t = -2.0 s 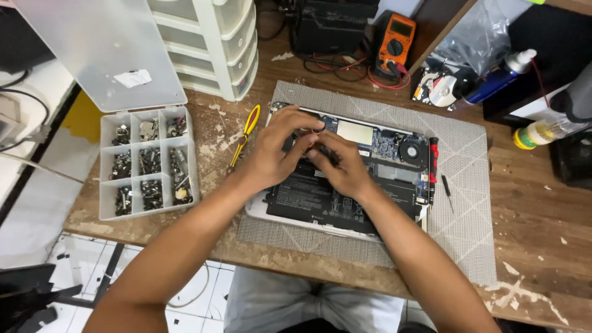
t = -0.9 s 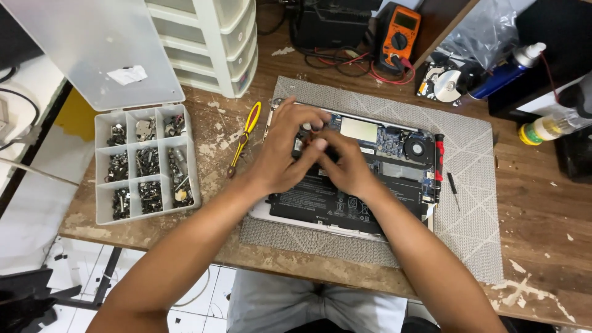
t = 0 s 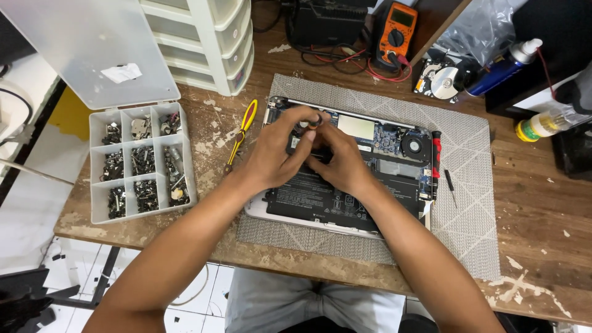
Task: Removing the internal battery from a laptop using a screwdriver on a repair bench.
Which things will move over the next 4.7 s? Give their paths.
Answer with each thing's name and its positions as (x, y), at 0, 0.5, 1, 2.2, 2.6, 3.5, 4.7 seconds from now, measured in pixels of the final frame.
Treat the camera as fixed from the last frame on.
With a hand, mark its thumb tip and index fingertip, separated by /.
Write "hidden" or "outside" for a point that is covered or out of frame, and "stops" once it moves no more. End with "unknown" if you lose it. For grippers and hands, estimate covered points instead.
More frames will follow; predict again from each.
orange and black precision screwdriver: (313, 129) (310, 130) (302, 131) (297, 122) (305, 130) (300, 135) (309, 132)
clear plastic bag: (479, 33) (479, 33) (479, 33) (479, 33) (479, 33) (466, 18) (565, 54)
left hand: (317, 131)/(325, 117) (310, 130)/(314, 119) (312, 127)/(307, 113) (287, 101)/(269, 89) (297, 108)/(280, 100) (288, 119)/(273, 106) (306, 115)/(291, 102)
right hand: (305, 155)/(306, 134) (303, 158)/(304, 129) (306, 152)/(317, 118) (321, 141)/(350, 101) (471, 56)/(471, 28) (481, 22)/(474, 21) (540, 79)/(583, 76)

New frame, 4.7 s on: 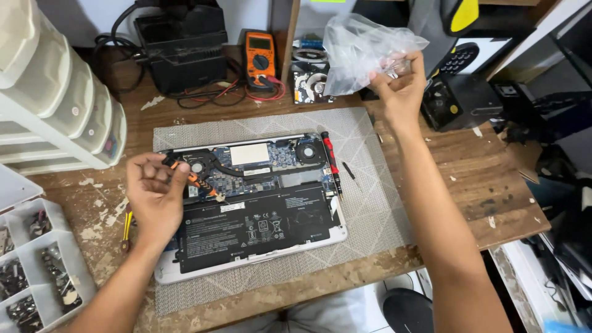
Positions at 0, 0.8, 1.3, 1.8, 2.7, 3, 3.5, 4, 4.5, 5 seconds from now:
orange and black precision screwdriver: (194, 179) (195, 178) (194, 178) (193, 177) (235, 171) (299, 145) (447, 119) (450, 122) stops
clear plastic bag: (364, 54) (462, 28) hidden hidden hidden hidden hidden hidden hidden hidden
left hand: (185, 165)/(163, 159) (185, 165)/(163, 158) (180, 166)/(157, 159) (184, 165)/(160, 159) (228, 162)/(195, 159) (258, 172)/(238, 153) (271, 186)/(270, 183) (265, 192)/(267, 188) stops
right hand: (369, 72)/(394, 62) (473, 34)/(531, 18) (525, 3)/outside (555, 20)/(551, 38) (263, 189)/(260, 179) (320, 159)/(313, 158) (423, 127)/(422, 119) (436, 100)/(426, 104) (429, 103)/(427, 96) (437, 101)/(426, 103)

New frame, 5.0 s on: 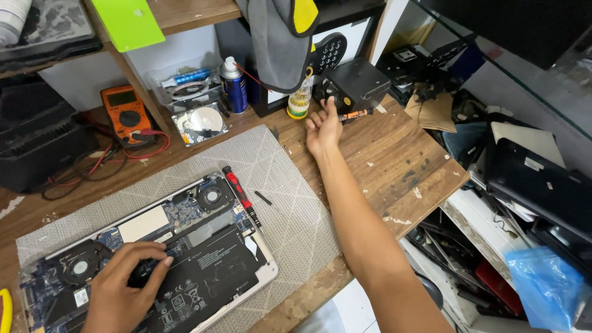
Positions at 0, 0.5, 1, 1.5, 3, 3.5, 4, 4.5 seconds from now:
orange and black precision screwdriver: (349, 116) (348, 115) (350, 114) (348, 114) (206, 219) (199, 220) (218, 190) (206, 205)
left hand: (167, 264)/(168, 257) (167, 263)/(168, 257) (166, 263)/(168, 256) (167, 261)/(166, 257) (42, 269)/(66, 273) (6, 284)/(33, 281) (185, 303)/(171, 257) (202, 328)/(185, 248)
right hand: (331, 97)/(323, 102) (330, 99)/(322, 97) (330, 98)/(322, 100) (329, 103)/(325, 108) (190, 231)/(185, 234) (196, 233)/(185, 204) (208, 213)/(218, 176) (211, 217)/(217, 176)

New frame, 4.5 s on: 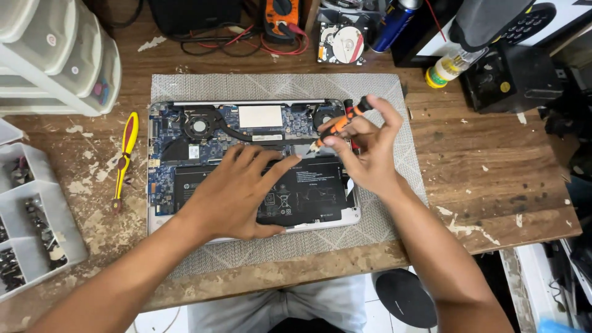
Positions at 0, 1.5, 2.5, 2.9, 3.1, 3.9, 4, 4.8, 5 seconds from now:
orange and black precision screwdriver: (339, 125) (302, 130) stops
left hand: (283, 233)/(297, 156) (280, 218)/(284, 130) (274, 194)/(279, 126) (272, 181)/(279, 140) (271, 178)/(274, 161) stops
right hand: (333, 139)/(372, 100) (292, 147)/(313, 108) (297, 152)/(315, 116) (293, 151)/(311, 117) (292, 150)/(306, 113) (291, 152)/(308, 111) (292, 150)/(312, 109) (294, 149)/(304, 108) (294, 152)/(309, 114)

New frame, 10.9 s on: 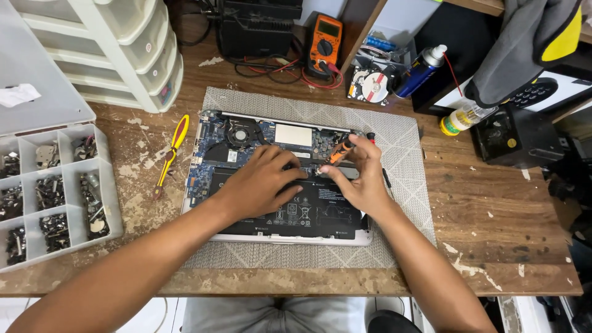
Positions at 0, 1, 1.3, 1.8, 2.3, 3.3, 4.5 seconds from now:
right hand: (331, 168)/(353, 138) (328, 171)/(351, 140) (326, 172)/(345, 137) (330, 166)/(348, 132) (336, 162)/(353, 127) (330, 167)/(348, 131) (332, 163)/(374, 122)

